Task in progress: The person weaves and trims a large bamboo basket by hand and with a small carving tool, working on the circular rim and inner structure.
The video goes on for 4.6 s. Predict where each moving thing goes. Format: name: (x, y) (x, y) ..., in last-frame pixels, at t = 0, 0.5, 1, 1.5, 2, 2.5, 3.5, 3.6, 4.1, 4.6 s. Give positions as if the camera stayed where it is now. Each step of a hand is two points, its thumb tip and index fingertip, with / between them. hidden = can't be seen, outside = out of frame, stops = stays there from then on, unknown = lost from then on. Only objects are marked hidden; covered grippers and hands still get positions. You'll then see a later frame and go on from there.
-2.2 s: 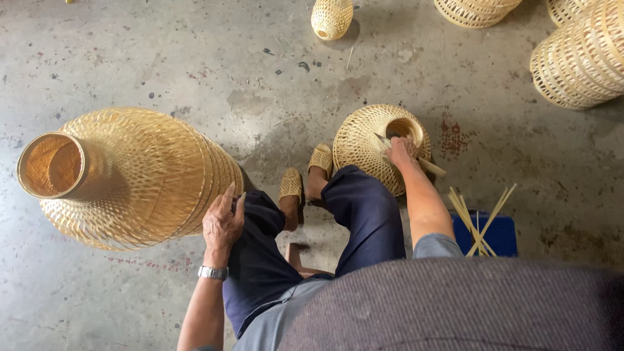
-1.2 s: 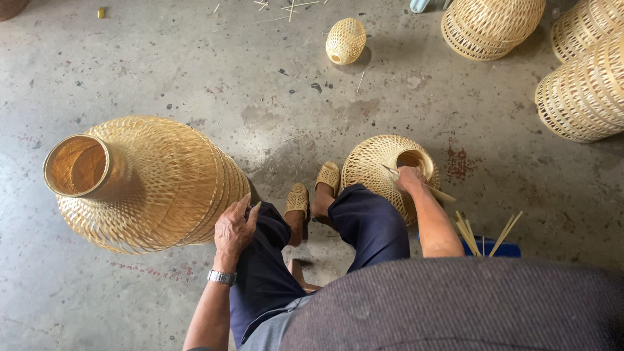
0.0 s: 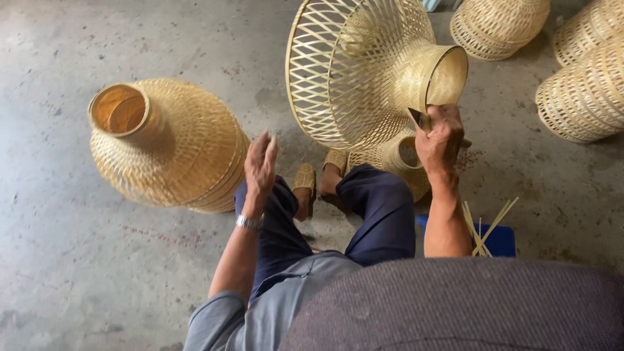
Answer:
wide woven bamboo basket with narrow neck: (371, 70) (326, 95) (319, 102) (314, 108) (334, 107) (332, 110) (345, 112) (345, 112) (343, 113) (342, 118)
small wooden-handled carving knife: (434, 129) (388, 169) (381, 174) (390, 169) (393, 171) (394, 175) (399, 183) stops
left hand: (275, 143)/(265, 129) (247, 133)/(251, 125) (240, 151)/(244, 138) (243, 158)/(248, 145) (236, 126)/(248, 108) (253, 123)/(256, 114) (268, 111)/(276, 106) (267, 112)/(276, 107) (265, 117)/(274, 110) (270, 115)/(278, 116)
right hand: (417, 109)/(424, 110) (373, 158)/(382, 163) (354, 165)/(372, 154) (367, 153)/(377, 158) (375, 158)/(391, 173) (375, 165)/(387, 176) (382, 169)/(394, 186) (382, 170)/(394, 186) (382, 171)/(394, 187) (384, 175)/(397, 191)

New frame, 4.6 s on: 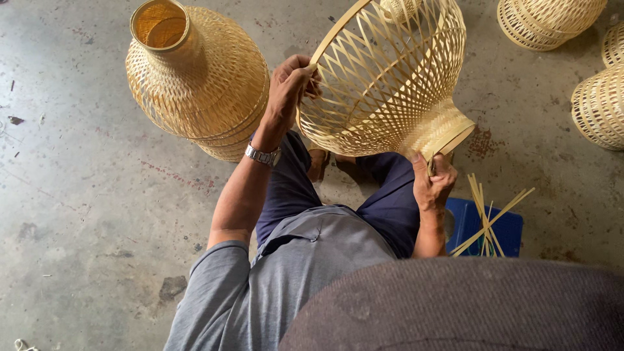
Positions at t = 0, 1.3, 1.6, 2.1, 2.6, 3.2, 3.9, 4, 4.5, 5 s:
small wooden-handled carving knife: (431, 168) (419, 172) (416, 174) (430, 169) (426, 171) (428, 173) (418, 177) (418, 177) (414, 178) (411, 178)
left hand: (309, 67)/(317, 70) (312, 67)/(316, 71) (308, 73)/(312, 76) (308, 79)/(315, 71) (312, 72)/(311, 61) (312, 73)/(316, 63) (317, 68)/(324, 65) (316, 69)/(324, 66) (311, 72)/(320, 71) (303, 73)/(307, 80)
right hand: (416, 152)/(426, 171) (406, 156)/(416, 177) (401, 158)/(410, 175) (415, 152)/(428, 177) (412, 154)/(419, 175) (412, 157)/(418, 174) (404, 161)/(416, 182) (403, 161)/(415, 182) (400, 162)/(411, 182) (398, 161)/(407, 181)

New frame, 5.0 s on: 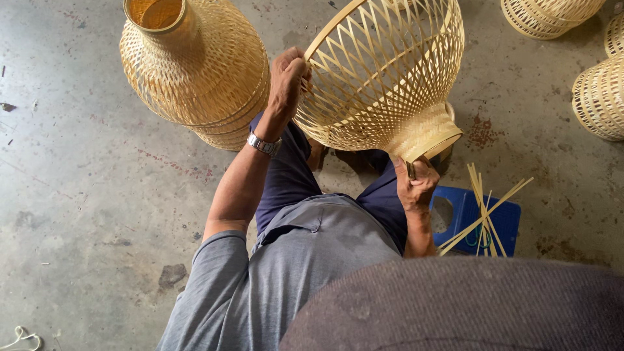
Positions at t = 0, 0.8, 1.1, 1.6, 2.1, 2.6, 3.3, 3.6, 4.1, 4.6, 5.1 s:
wide woven bamboo basket with narrow neck: (381, 76) (394, 63) (394, 65) (382, 69) (389, 59) (381, 48) (384, 53) (374, 56) (373, 55) (384, 50) (388, 52)
small wooden-handled carving knife: (410, 172) (428, 161) (418, 166) (416, 165) (449, 165) (390, 124) (386, 134) (392, 138) (402, 128) (419, 120) (454, 153)
left hand: (300, 65)/(304, 72) (299, 79)/(308, 75) (290, 49)/(307, 35) (303, 50)/(313, 46) (313, 63)/(322, 57) (329, 76)/(336, 67) (335, 85)/(341, 75) (333, 85)/(339, 76) (319, 83)/(324, 74) (294, 73)/(300, 59) (292, 77)/(298, 63)
right hand: (398, 155)/(406, 175) (411, 142)/(421, 162) (405, 146)/(418, 162) (400, 147)/(415, 164) (447, 147)/(457, 130) (363, 106)/(381, 71) (350, 97)/(360, 59) (349, 98)/(351, 66) (375, 95)/(381, 69) (413, 97)/(425, 68) (453, 97)/(462, 107)

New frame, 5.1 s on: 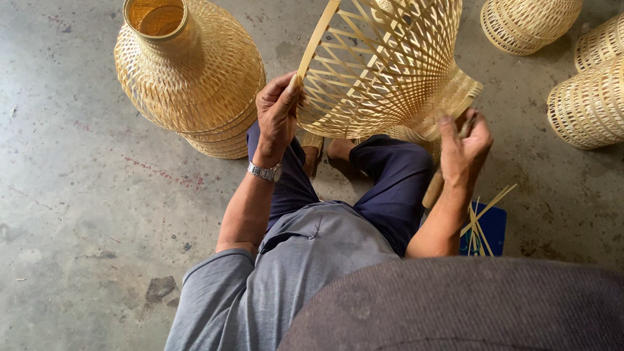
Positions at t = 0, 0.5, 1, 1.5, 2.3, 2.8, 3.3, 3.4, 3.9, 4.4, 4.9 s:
wide woven bamboo basket with narrow neck: (386, 66) (388, 65) (378, 73) (380, 75) (392, 77) (393, 81) (405, 84) (410, 82) (414, 89) (410, 92) (397, 90)
small wooden-handled carving knife: (448, 164) (440, 148) (427, 158) (424, 163) (432, 160) (432, 162) (439, 170) (441, 170) (445, 172) (447, 173) (451, 173)
left hand: (293, 86)/(299, 73) (294, 88)/(302, 72) (289, 95)/(295, 90) (288, 99)/(296, 89) (312, 61)/(320, 46) (313, 66)/(320, 49) (327, 78)/(325, 62) (328, 78)/(330, 66) (331, 82)/(324, 77) (330, 86)/(331, 78) (301, 70)/(314, 53)
right hand: (447, 111)/(454, 120) (434, 120)/(438, 131) (417, 133)/(421, 135) (420, 131)/(423, 139) (416, 143)/(426, 160) (417, 145)/(424, 151) (423, 150)/(437, 173) (425, 151)/(439, 174) (427, 154)/(444, 177) (429, 155)/(444, 175) (433, 156)/(440, 160)

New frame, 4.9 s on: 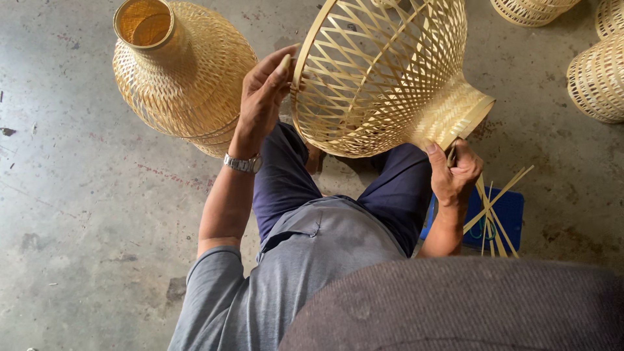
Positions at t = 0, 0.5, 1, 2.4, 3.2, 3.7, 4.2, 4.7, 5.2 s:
wide woven bamboo basket with narrow neck: (385, 78) (382, 78) (382, 79) (360, 115) (349, 121) stops
small wooden-handled carving knife: (450, 159) (451, 158) (451, 160) (435, 174) (427, 174) stops
left hand: (282, 68)/(295, 48) (291, 64)/(302, 48) (292, 66)/(301, 48) (332, 124)/(338, 110) (336, 132)/(341, 120) (337, 129)/(341, 116) (326, 136)/(333, 124) (319, 132)/(325, 121) (310, 132)/(316, 121)
right hand: (430, 142)/(439, 146) (433, 142)/(440, 151) (433, 143)/(440, 153) (426, 154)/(426, 154) (416, 157)/(417, 155) (414, 155)/(414, 153) stops

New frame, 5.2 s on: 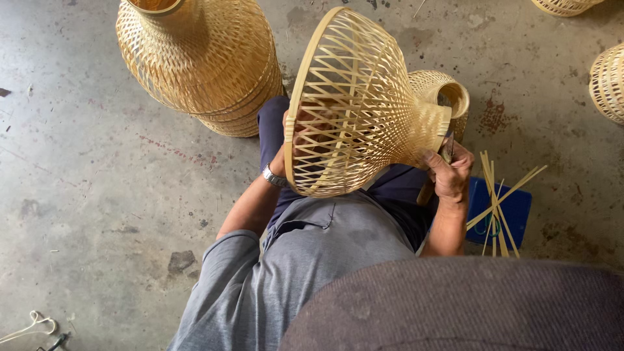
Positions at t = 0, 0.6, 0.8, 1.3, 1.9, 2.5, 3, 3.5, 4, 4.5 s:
wide woven bamboo basket with narrow neck: (361, 107) (404, 79) (409, 75) (418, 73) (389, 27) (383, 11) (307, 44) (341, 16) (364, 13) (435, 32)
small wooden-handled carving knife: (439, 166) (463, 154) (464, 160) (467, 172) (470, 145) (520, 105) (507, 91) (515, 91) (449, 100) (407, 53)
left hand: (322, 116)/(330, 105) (328, 74)/(339, 66) (335, 63)/(343, 56) (334, 56)/(345, 41) (359, 80)/(359, 60) (375, 121)/(388, 101) (387, 176)/(391, 161) (375, 104)/(391, 94) (367, 85)/(371, 61) (368, 92)/(372, 73)
right hand: (426, 151)/(426, 144) (455, 138)/(456, 147) (455, 141)/(456, 149) (455, 152)/(464, 165) (460, 113)/(464, 109) (526, 69)/(510, 96) (509, 63)/(497, 84) (521, 63)/(501, 84) (437, 82)/(433, 80) (381, 53)/(393, 57)

